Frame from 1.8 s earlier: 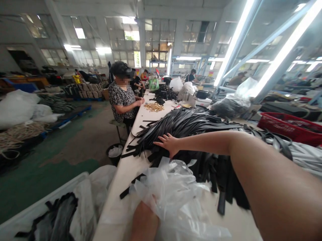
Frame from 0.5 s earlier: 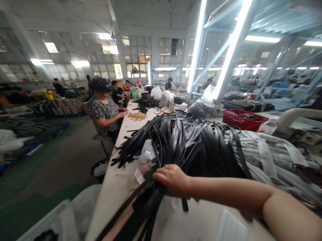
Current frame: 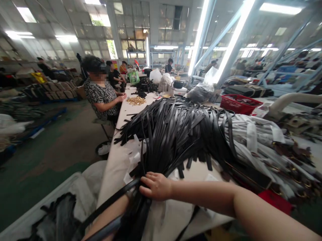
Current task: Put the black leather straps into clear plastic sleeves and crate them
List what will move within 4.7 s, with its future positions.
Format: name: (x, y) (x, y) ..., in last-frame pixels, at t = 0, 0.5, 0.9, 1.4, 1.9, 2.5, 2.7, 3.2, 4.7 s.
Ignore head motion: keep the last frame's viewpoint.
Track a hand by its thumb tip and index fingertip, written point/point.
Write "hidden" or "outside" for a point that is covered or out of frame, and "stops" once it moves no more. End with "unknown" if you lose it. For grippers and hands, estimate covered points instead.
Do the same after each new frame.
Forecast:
bunch of black leather straps: (151, 174) (145, 174) (148, 175) (156, 164) stops
black leather strap: hidden hidden hidden outside outside (242, 214) (228, 217) (221, 212) (211, 125)
clear plastic sleeve: hidden hidden hidden hidden hidden hidden hidden (179, 219) outside
right hand: (143, 192)/(141, 190) (141, 194)/(135, 189) (158, 199)/(137, 189) (173, 226)/(162, 211) outside (225, 207)/(219, 204) (208, 204)/(204, 204) (191, 207)/(183, 203) (200, 117)/(201, 122)

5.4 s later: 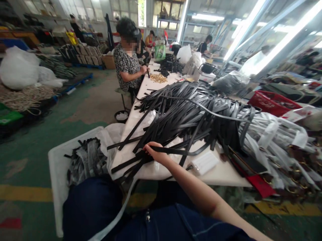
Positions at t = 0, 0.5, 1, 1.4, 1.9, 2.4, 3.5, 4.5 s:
black leather strap: (174, 151) (179, 166) (182, 169) (177, 173) (177, 173) (183, 161) (172, 153) (157, 142)
clear plastic sleeve: (130, 190) (120, 218) (126, 209) (131, 198) (132, 198) (129, 204) (129, 192) (134, 167)
right hand: (146, 146)/(145, 151) (157, 168)/(154, 164) (160, 167)/(157, 166) (148, 170)/(149, 175) (150, 171)/(150, 177) (164, 157)/(163, 168) (149, 159)/(149, 159) (159, 131)/(154, 133)

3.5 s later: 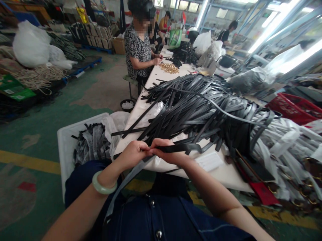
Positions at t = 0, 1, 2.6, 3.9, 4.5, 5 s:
black leather strap: (176, 148) (162, 134) (153, 139) (119, 152) (59, 155) (73, 153)
clear plastic sleeve: (128, 179) (136, 156) (137, 162) (118, 153) (59, 155) (73, 153)
left hand: (152, 153)/(150, 158) (156, 134)/(151, 139) (156, 137)/(154, 141) (118, 157)/(115, 163) (40, 184)/(38, 196) (73, 159)/(73, 160)
right hand: (151, 151)/(151, 151) (165, 124)/(159, 125) (163, 125)/(160, 131) (136, 152)/(141, 155) (98, 117)/(97, 121) (90, 120)/(89, 120)

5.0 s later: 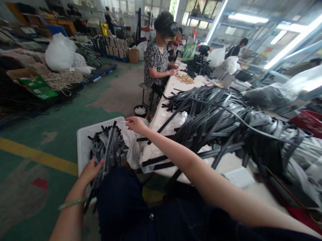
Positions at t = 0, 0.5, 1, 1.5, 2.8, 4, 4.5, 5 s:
black leather strap: (107, 154) (116, 159) hidden hidden hidden hidden hidden hidden
clear plastic sleeve: (107, 154) (116, 159) hidden hidden hidden hidden hidden hidden
black leather strap: (236, 117) (236, 117) (236, 117) (236, 117) (236, 117) (236, 117) (240, 118) (244, 119)
clear plastic sleeve: hidden hidden hidden (30, 219) (102, 152) (165, 148) (161, 155) (157, 162)
left hand: (106, 160)/(103, 160) (146, 159)/(143, 155) unknown
right hand: (127, 124)/(126, 123) (169, 153)/(165, 144) (170, 150)/(168, 144) (148, 133)/(146, 129) (110, 160)/(113, 162) (171, 148)/(167, 147) unknown

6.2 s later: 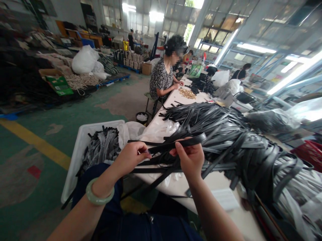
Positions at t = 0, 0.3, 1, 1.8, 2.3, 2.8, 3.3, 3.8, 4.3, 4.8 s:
black leather strap: (184, 142) (181, 139) (179, 144) (179, 154) (198, 167) (180, 158) (193, 157) (156, 158) (156, 151) (150, 149)
clear plastic sleeve: (146, 155) (152, 156) (158, 161) (165, 164) (168, 157) (165, 168) (194, 157) (156, 158) (154, 151) (154, 149)
left hand: (151, 155)/(148, 156) (154, 156)/(154, 159) (164, 157)/(162, 163) (172, 159)/(168, 165) (176, 154)/(173, 159) (178, 156)/(176, 162) (160, 176)/(155, 181) (149, 157)/(147, 161) (143, 158)/(150, 154) (134, 152)/(131, 156)
right hand: (177, 143)/(184, 142) (173, 146)/(177, 144) (177, 149)/(170, 146) (191, 146)/(183, 147) (178, 154)/(173, 144) (194, 147)/(183, 145) (256, 131)/(246, 136) (162, 158)/(165, 163) (158, 147)/(160, 150) (160, 149)/(154, 146)

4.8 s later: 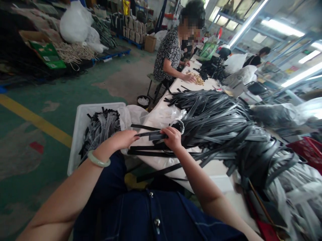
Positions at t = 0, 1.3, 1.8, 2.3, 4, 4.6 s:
black leather strap: (153, 135) (113, 149) (85, 160) (90, 141) hidden hidden
clear plastic sleeve: (158, 135) (113, 149) (85, 160) (90, 141) hidden hidden
black leather strap: hidden hidden hidden hidden (154, 134) (166, 134)
left hand: (140, 138)/(136, 141) (111, 140)/(115, 141) (58, 190)/(60, 198) (76, 155)/(75, 158) unknown
right hand: (166, 136)/(160, 133) (114, 137)/(108, 139) (101, 118)/(104, 125) (96, 114)/(99, 112) (160, 138)/(158, 132) (169, 141)/(166, 133)

